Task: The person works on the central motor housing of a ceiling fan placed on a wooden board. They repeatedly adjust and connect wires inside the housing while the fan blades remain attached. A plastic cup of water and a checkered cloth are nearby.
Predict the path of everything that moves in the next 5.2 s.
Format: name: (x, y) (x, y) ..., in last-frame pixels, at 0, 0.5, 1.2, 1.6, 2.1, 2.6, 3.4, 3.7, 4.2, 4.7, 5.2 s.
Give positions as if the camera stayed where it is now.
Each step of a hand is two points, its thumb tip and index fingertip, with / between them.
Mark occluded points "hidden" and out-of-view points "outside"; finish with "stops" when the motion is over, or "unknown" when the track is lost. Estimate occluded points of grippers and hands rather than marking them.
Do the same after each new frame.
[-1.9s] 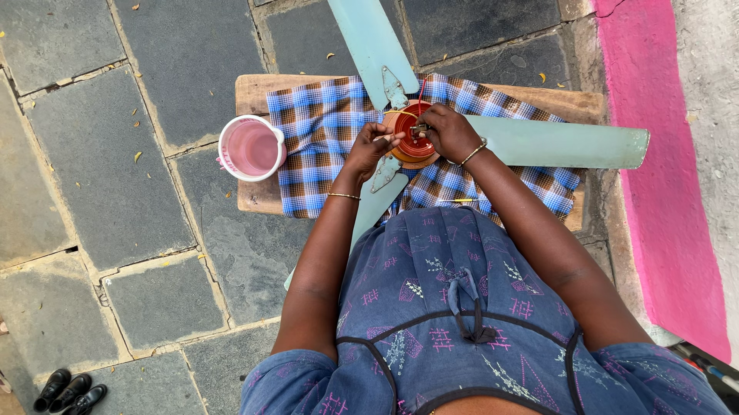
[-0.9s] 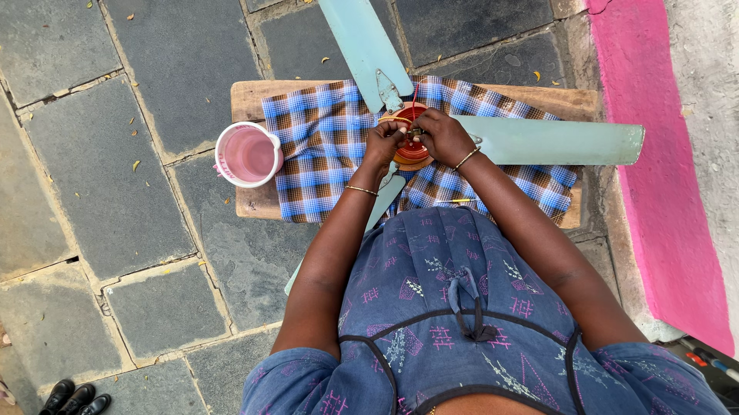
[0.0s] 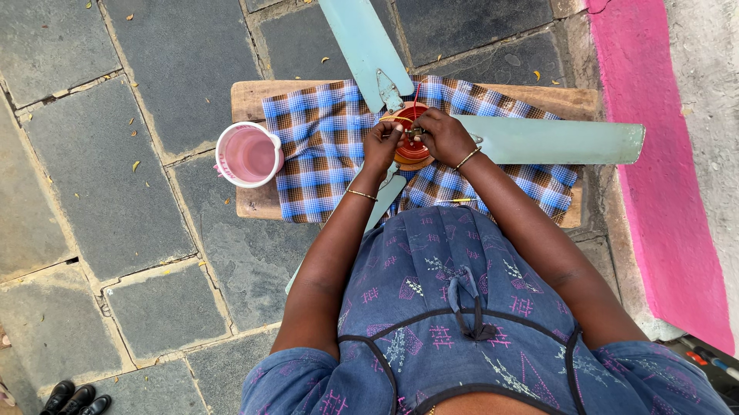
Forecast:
left hand: (401, 127)/(401, 126) (406, 134)/(404, 128) (408, 137)/(406, 131) (403, 127)/(403, 141) (402, 126)/(403, 137) (407, 141)/(403, 131) (407, 143)/(404, 127) (418, 141)/(409, 121) (417, 142)/(411, 124) (414, 140)/(413, 122) (403, 145)/(414, 127)
right hand: (419, 137)/(416, 127) (420, 138)/(417, 128) (419, 138)/(416, 127) (419, 138)/(416, 127) (419, 138)/(416, 128) (419, 137)/(417, 129) (421, 138)/(414, 126) (427, 138)/(414, 117) (427, 140)/(417, 112) (438, 136)/(428, 112) (431, 136)/(425, 123)

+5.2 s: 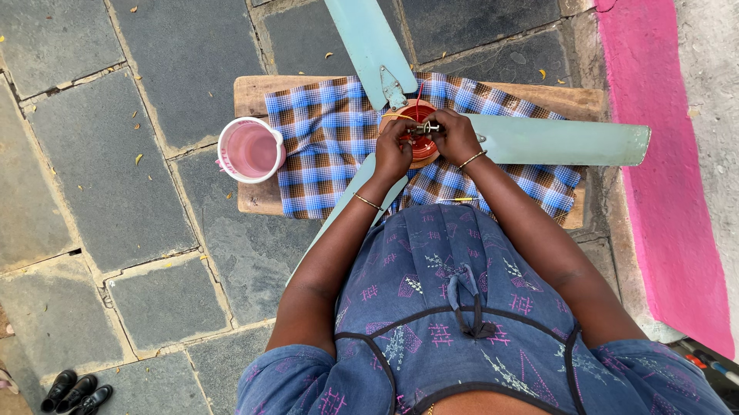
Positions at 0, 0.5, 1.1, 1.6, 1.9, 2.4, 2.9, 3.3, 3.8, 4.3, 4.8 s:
left hand: (405, 142)/(416, 124) (404, 142)/(403, 122) (402, 142)/(401, 125) (407, 121)/(410, 126) (411, 117)/(413, 122) (410, 123)/(408, 137) (411, 127)/(412, 134) (415, 125)/(410, 135) (410, 124)/(409, 123) (414, 125)/(410, 122) (418, 118)/(416, 124)
right hand: (433, 135)/(427, 121) (430, 131)/(416, 124) (429, 133)/(415, 130) (428, 127)/(414, 122) (432, 124)/(418, 118) (431, 130)/(419, 121) (432, 131)/(420, 121) (432, 133)/(419, 121) (433, 132)/(422, 123) stops

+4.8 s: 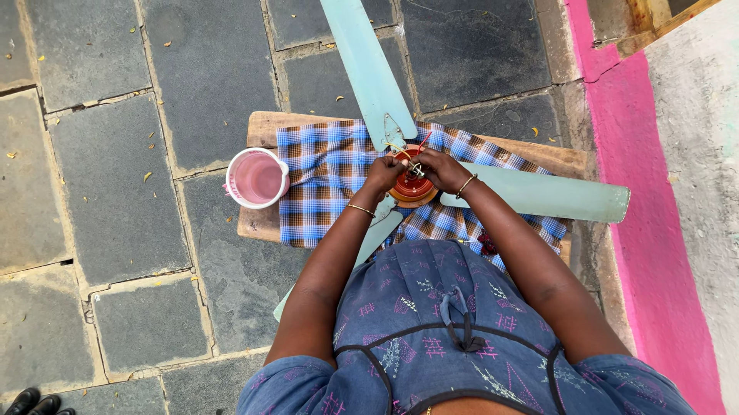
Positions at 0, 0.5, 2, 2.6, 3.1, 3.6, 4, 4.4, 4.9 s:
left hand: (407, 163)/(405, 168) (409, 158)/(405, 165) (411, 156)/(410, 151) (411, 163)/(412, 154) (417, 155)/(414, 158) (416, 161)/(413, 163) (413, 165)/(414, 156) (418, 159)/(417, 163) (424, 159)/(414, 167)
right hand: (422, 172)/(411, 162) (424, 170)/(413, 161) (428, 169)/(419, 157) (429, 168)/(420, 154) (428, 170)/(421, 154) (428, 172)/(421, 158) (431, 171)/(424, 159) (435, 168)/(428, 156) (437, 173)/(430, 160)

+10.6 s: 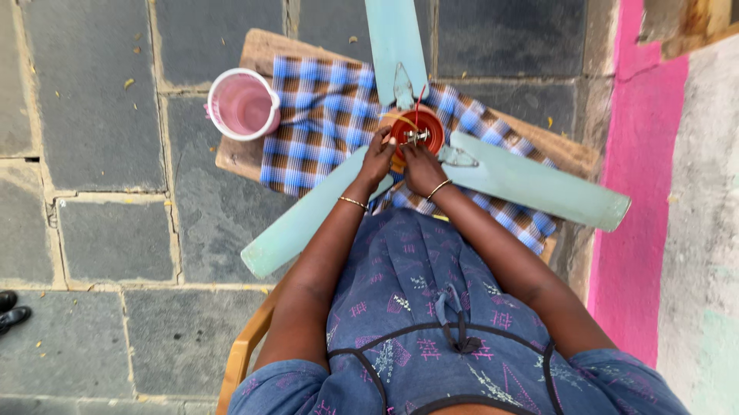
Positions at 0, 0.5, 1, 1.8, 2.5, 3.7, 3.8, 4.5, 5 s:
red fan canopy with downrod and wires: (417, 133) (421, 139) (417, 141) (415, 143) (411, 146) (398, 130) (398, 132) (401, 132) (401, 127)
small metal bolt with nut: (418, 136) (418, 136) (418, 136) (418, 136) (418, 136) (400, 129) (401, 131) (405, 123) (405, 116)
left hand: (393, 141)/(389, 129) (401, 146)/(396, 135) (400, 152)/(395, 138) (400, 153)/(393, 143) (395, 149)/(395, 146) (394, 142)/(394, 121) (400, 145)/(403, 123) (398, 123)/(397, 114) (393, 126)/(399, 109)
right hand: (408, 165)/(402, 145) (397, 163)/(399, 140) (396, 163)/(403, 142) (397, 173)/(398, 151) (398, 168)/(397, 163) (422, 129)/(423, 121) (417, 128)/(417, 120) (414, 129)/(413, 113) (407, 129)/(411, 107)

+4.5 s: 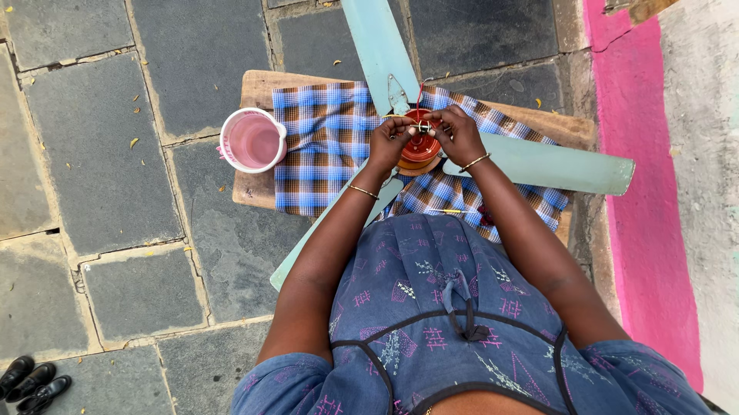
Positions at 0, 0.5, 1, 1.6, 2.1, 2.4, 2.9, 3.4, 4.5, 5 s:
left hand: (414, 130)/(411, 122) (410, 134)/(412, 117) (393, 136)/(396, 130) (402, 116)/(404, 121) (407, 117)/(408, 118) (407, 126)/(405, 120) (411, 120)/(409, 127) stops

